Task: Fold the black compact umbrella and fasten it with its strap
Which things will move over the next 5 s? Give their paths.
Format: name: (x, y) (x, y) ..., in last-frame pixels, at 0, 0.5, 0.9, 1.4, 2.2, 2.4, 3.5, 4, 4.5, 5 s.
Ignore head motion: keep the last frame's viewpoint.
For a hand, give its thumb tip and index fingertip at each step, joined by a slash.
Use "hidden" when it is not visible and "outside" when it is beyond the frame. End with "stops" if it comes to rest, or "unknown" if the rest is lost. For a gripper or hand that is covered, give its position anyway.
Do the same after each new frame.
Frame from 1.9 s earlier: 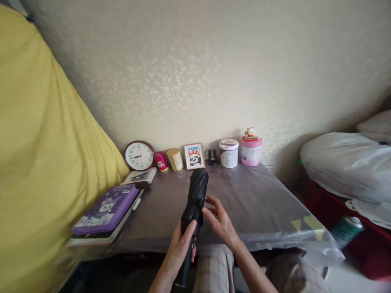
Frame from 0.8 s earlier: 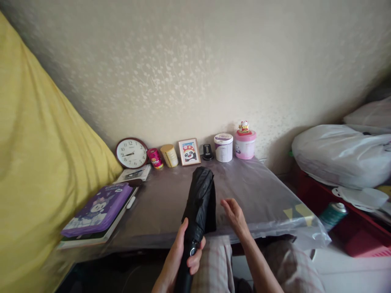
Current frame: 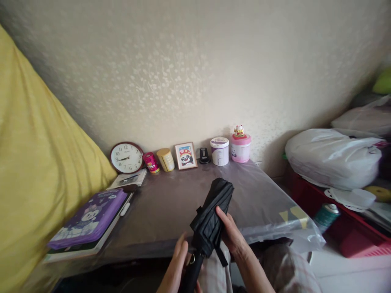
black compact umbrella: (209, 223) (208, 224) (209, 224) (204, 220) (200, 220) (199, 210) (198, 207) (205, 217) (205, 217) (205, 214)
left hand: (188, 241)/(193, 237) (191, 256)/(183, 226) (192, 260)/(193, 240) (182, 249)/(188, 227) (174, 241)/(178, 214) (180, 235)/(180, 227) (190, 227)/(189, 233) (200, 240)/(197, 232) (196, 238)/(195, 225) (195, 239)/(191, 217)
right hand: (217, 209)/(209, 209) (214, 214)/(210, 210) (215, 214)/(211, 211) (210, 212)/(209, 205) (241, 198)/(239, 198) (243, 200)/(241, 199) (241, 203)/(239, 201) stops

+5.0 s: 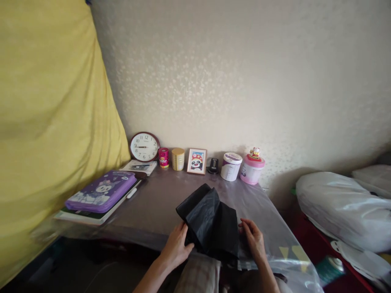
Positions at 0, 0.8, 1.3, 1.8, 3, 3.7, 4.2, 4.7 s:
black compact umbrella: (205, 223) (212, 227) (214, 227) (211, 225) (208, 228) (212, 227) stops
left hand: (191, 244)/(192, 222) (192, 250)/(200, 233) (194, 252)/(203, 233) (189, 253)/(197, 229) (192, 254)/(193, 236) (192, 255)/(192, 238) (192, 254)/(191, 233) (191, 254)/(191, 232)
right hand: (243, 223)/(241, 220) (217, 188)/(212, 181) (215, 190)/(213, 190) (209, 188)/(209, 190) (199, 206)/(203, 210) (220, 190)/(217, 191) (228, 200)/(223, 200) (236, 215)/(226, 212)

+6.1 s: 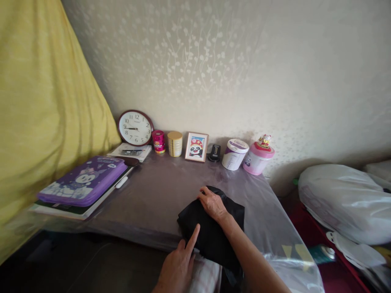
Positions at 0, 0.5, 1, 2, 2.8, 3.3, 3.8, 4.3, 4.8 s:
right hand: (200, 197)/(198, 198) (202, 212)/(198, 209) (208, 192)/(206, 190) (250, 226)/(239, 220) (233, 209)/(226, 209) (201, 197)/(198, 197) (198, 200)/(195, 200) (204, 210)/(199, 208) (213, 188)/(210, 184)

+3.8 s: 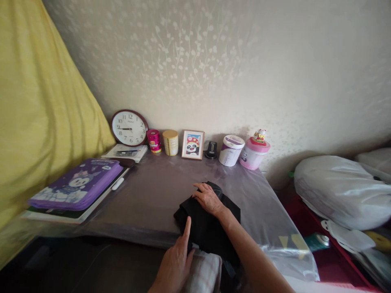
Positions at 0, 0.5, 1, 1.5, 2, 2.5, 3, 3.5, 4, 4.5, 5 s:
left hand: (191, 247)/(189, 219) (189, 248)/(195, 226) (191, 248)/(193, 224) (190, 248)/(192, 224) (190, 247)/(192, 224) (190, 247)/(192, 224) (190, 247)/(191, 223) (189, 247)/(187, 222) (189, 246)/(192, 221) (189, 244)/(188, 221) (188, 243)/(187, 222)
right hand: (195, 197)/(193, 197) (202, 207)/(197, 205) (210, 185)/(207, 181) (212, 185)/(210, 182) (246, 212)/(243, 215) (235, 217)/(238, 228) (220, 200)/(217, 196) (204, 192)/(206, 188) (202, 197)/(199, 192) (206, 191)/(202, 187) (215, 190)/(212, 184)

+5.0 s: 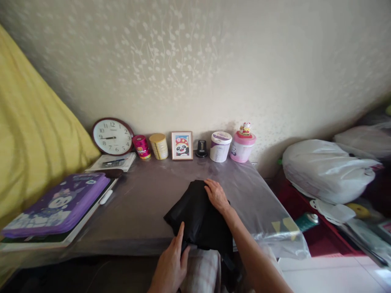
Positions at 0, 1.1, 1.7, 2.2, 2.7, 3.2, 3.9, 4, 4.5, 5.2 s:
right hand: (207, 187)/(203, 182) (221, 203)/(219, 207) (196, 194)/(198, 189) (195, 195)/(195, 190) (209, 192)/(204, 187) (199, 204)/(194, 198) (192, 202)/(188, 201) (201, 190)/(197, 187) (230, 210)/(226, 209) (227, 206)/(226, 206)

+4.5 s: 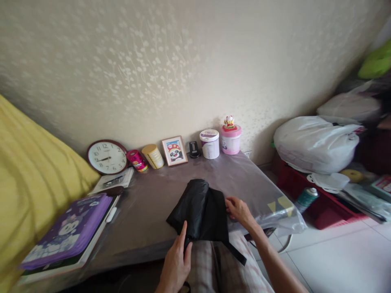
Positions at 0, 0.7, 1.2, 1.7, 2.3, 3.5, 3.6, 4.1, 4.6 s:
right hand: (227, 201)/(224, 201) (223, 198)/(223, 198) (215, 190)/(212, 192) (222, 193)/(222, 196) (213, 198)/(209, 197) (210, 208)/(205, 203) (212, 206)/(206, 201) (214, 196)/(209, 191) (224, 195)/(226, 194)

